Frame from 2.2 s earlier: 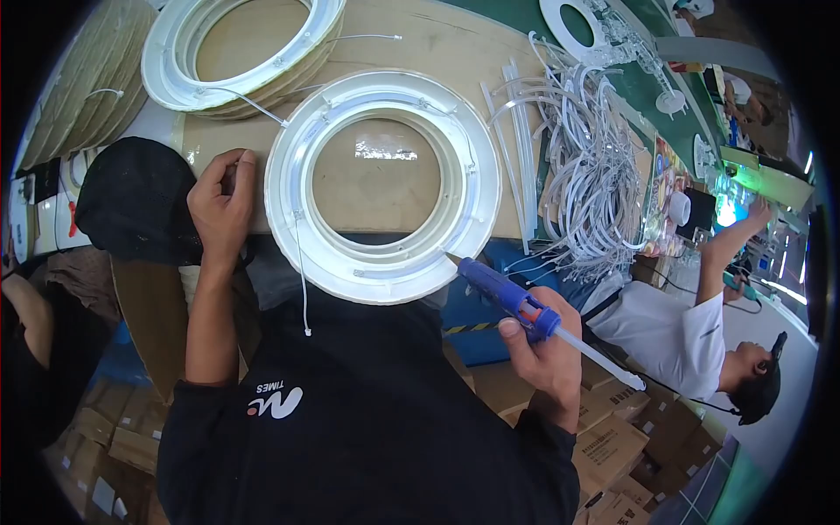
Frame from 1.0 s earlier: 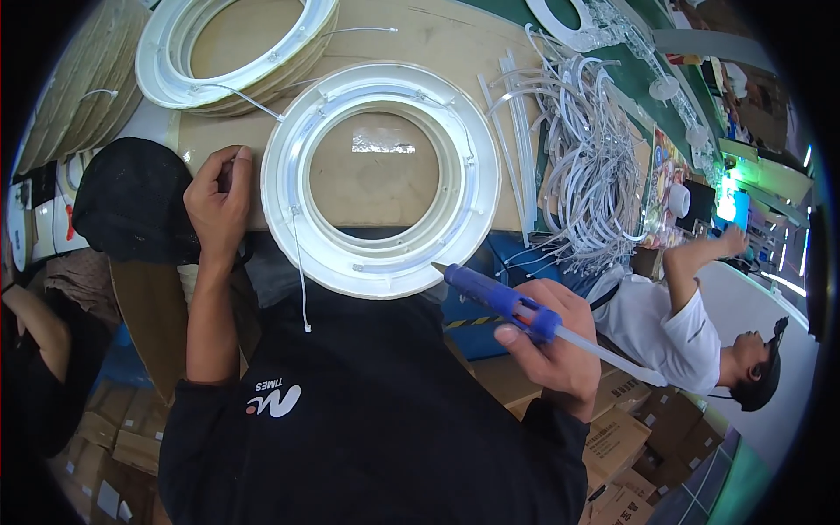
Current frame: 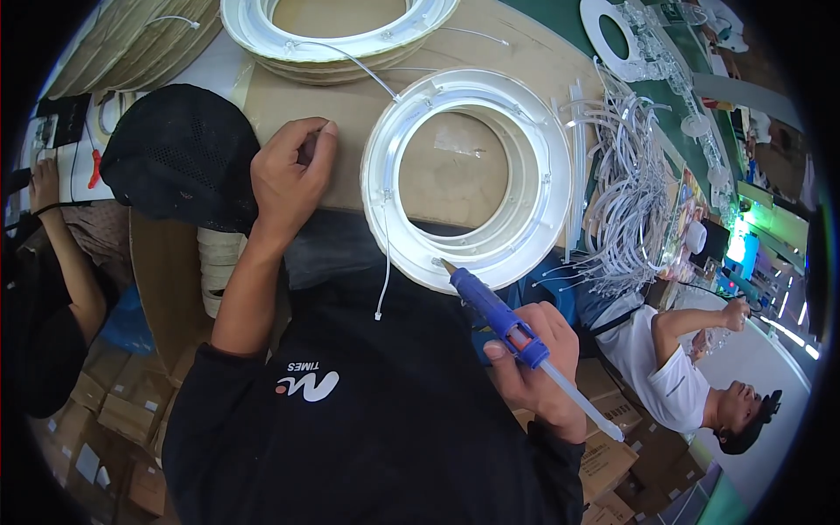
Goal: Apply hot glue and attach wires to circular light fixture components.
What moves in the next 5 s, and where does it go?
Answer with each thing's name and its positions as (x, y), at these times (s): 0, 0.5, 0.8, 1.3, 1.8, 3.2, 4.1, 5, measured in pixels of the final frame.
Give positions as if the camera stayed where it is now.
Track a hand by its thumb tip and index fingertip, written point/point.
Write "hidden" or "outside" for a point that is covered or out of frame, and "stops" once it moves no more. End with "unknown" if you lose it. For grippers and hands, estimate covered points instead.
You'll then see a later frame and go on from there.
blue hot glue gun: (495, 312) (492, 320) (493, 316) (484, 320) (628, 291) (600, 188) (561, 191) (561, 191)
white ring light housing: (467, 180) (467, 180) (467, 180) (467, 180) (467, 180) outside outside outside
left hand: (330, 129)/(324, 126) (328, 130)/(325, 126) (331, 130)/(327, 126) (328, 131)/(323, 126) (328, 134)/(333, 122) (225, 18)/outside (185, 62)/(177, 43) (684, 278)/(694, 222)
right hand: (476, 344)/(508, 329) (474, 351)/(509, 337) (475, 347)/(509, 336) (474, 351)/(507, 334) (640, 325)/(612, 272) (599, 204)/(577, 178) (585, 225)/(593, 212) (690, 287)/(714, 279)

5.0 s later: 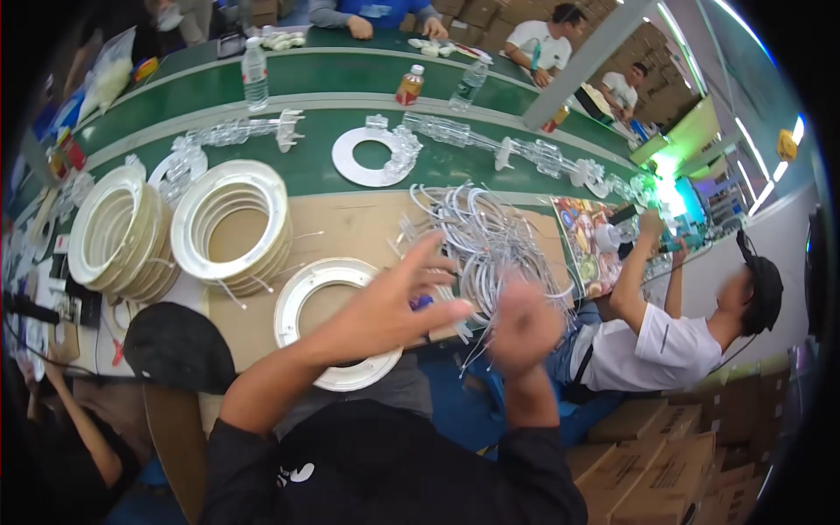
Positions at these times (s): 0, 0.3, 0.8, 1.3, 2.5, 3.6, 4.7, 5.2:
white LED strip with wire: (491, 322) (363, 381) (327, 335) (341, 359) (386, 294) stops
left hand: (453, 289)/(454, 249) (359, 393)/(399, 380) (285, 384)/(300, 372) (269, 366)/(272, 355) (318, 291)/(322, 285) (322, 291)/(327, 275) (317, 292)/(330, 264) (309, 303)/(328, 275)
right hand: (488, 288)/(504, 266) (414, 417)/(430, 325) (367, 391)/(360, 377) (420, 355)/(424, 346) (388, 351)/(396, 343) (384, 353)/(399, 337) stops

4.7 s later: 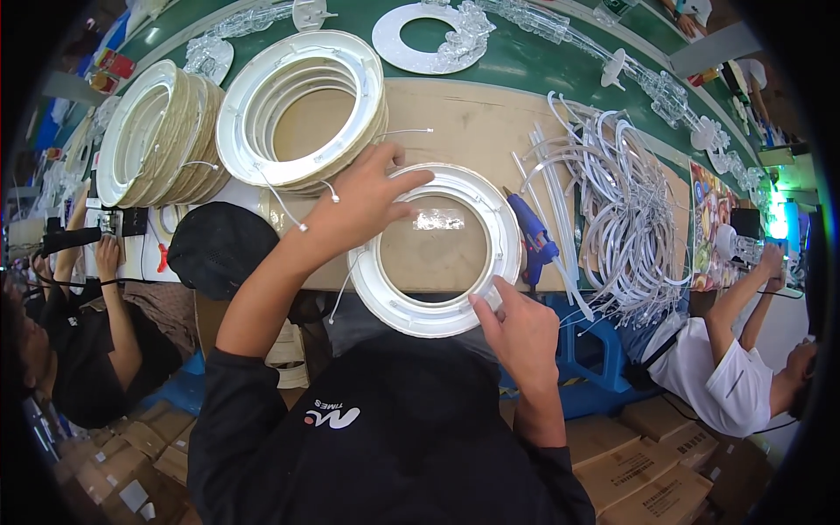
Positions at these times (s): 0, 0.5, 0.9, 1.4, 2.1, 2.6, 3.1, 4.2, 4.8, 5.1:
blue hot glue gun: (533, 232) (533, 232) (533, 232) (533, 232) (533, 232) (530, 218) (571, 231) (448, 216) stops
white LED strip with wire: (493, 218) (496, 219) (496, 220) (495, 227) (497, 219) (487, 216) (483, 207) stops
left hand: (407, 205)/(430, 173) (395, 217)/(425, 185) (446, 239)/(464, 191) (441, 256)/(473, 198) (392, 305)/(424, 274) (347, 239)/(345, 217) (371, 228)/(368, 200) (353, 203)/(362, 205) stops
right hand: (476, 299)/(498, 279) (476, 300)/(498, 277) (476, 300)/(497, 277) (472, 295)/(498, 265) (488, 296)/(503, 278) (541, 246)/(544, 238) (576, 245)/(559, 237) (460, 245)/(468, 220) (451, 246)/(472, 254) (455, 246)/(474, 254)

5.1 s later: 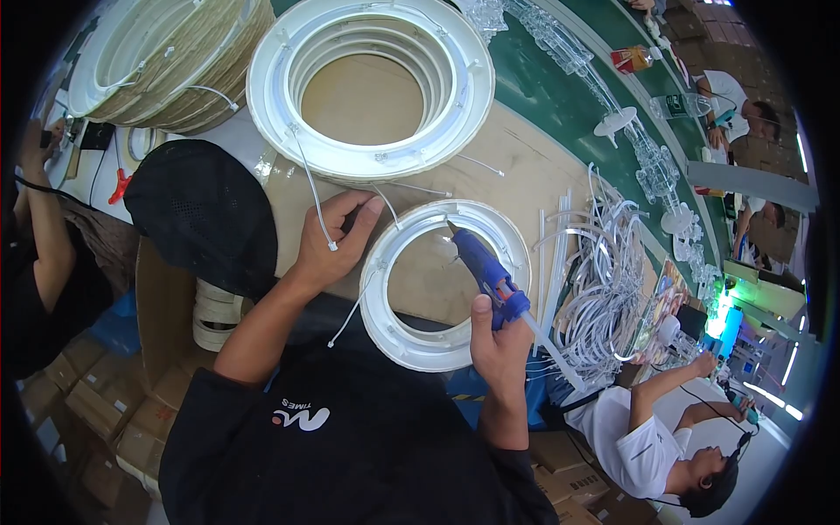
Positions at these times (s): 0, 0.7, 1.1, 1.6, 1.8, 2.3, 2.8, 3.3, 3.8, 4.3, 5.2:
blue hot glue gun: (487, 272) (482, 300) (427, 303) (429, 303) (438, 303) (438, 301) (527, 319) (537, 298) (536, 296) (535, 300) (551, 358)
right hand: (475, 293)/(481, 298) (468, 326)/(474, 313) (427, 330)/(446, 327) (428, 329)/(448, 326) (435, 330)/(455, 333) (436, 327)/(452, 324) (516, 344)/(514, 324) (509, 314)/(515, 313) (508, 312)/(516, 308) (507, 316)/(511, 319) (534, 375)/(529, 363)

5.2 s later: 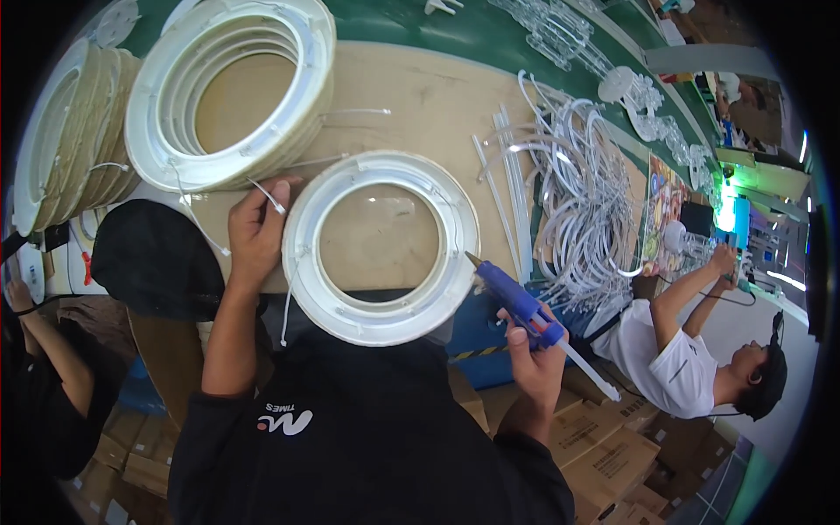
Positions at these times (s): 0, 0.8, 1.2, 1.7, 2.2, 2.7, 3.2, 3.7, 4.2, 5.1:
blue hot glue gun: (517, 299) (500, 295) (502, 295) (504, 291) (506, 330) (462, 348) (466, 347) (465, 348) (468, 358) (404, 347)
right hand: (515, 321)/(511, 308) (490, 318)/(511, 324) (493, 319)/(513, 324) (495, 315)/(514, 319) (490, 362)/(505, 344) (452, 375)/(473, 360) (455, 374)/(477, 359) (456, 375)/(478, 361) (461, 388)/(478, 364) (389, 379)/(416, 360)

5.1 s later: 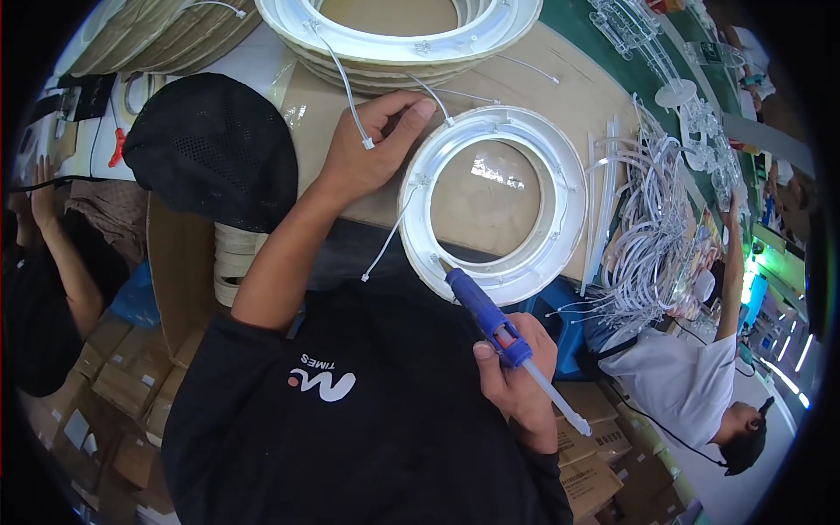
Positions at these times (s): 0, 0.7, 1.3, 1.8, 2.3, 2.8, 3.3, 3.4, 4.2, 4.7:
blue hot glue gun: (486, 314) (483, 317) (475, 317) (497, 312) (498, 319) (649, 284) (634, 234) (618, 217) (599, 197) (584, 199)
white ring light housing: (492, 205) (492, 205) (492, 205) (492, 205) (492, 205) (496, 203) (553, 259) (559, 146) outside outside
white LED strip with wire: (558, 177) (558, 177) (558, 177) (558, 177) (558, 177) (563, 182) (644, 218) (669, 106) outside outside
left hand: (425, 108)/(432, 106) (431, 110)/(433, 111) (433, 111)/(434, 108) (427, 111)/(432, 107) (426, 109)/(430, 106) (435, 137)/(431, 121) (427, 177)/(440, 142) (374, 63)/(394, 45) outside (377, 172)/(374, 177)
right hand: (464, 343)/(492, 329) (464, 348)/(493, 333) (461, 346)/(490, 332) (477, 344)/(503, 318) (481, 348)/(500, 311) (641, 312)/(618, 284) (616, 231)/(598, 212) (614, 222)/(595, 202) (596, 213)/(579, 199) (572, 209)/(572, 208)

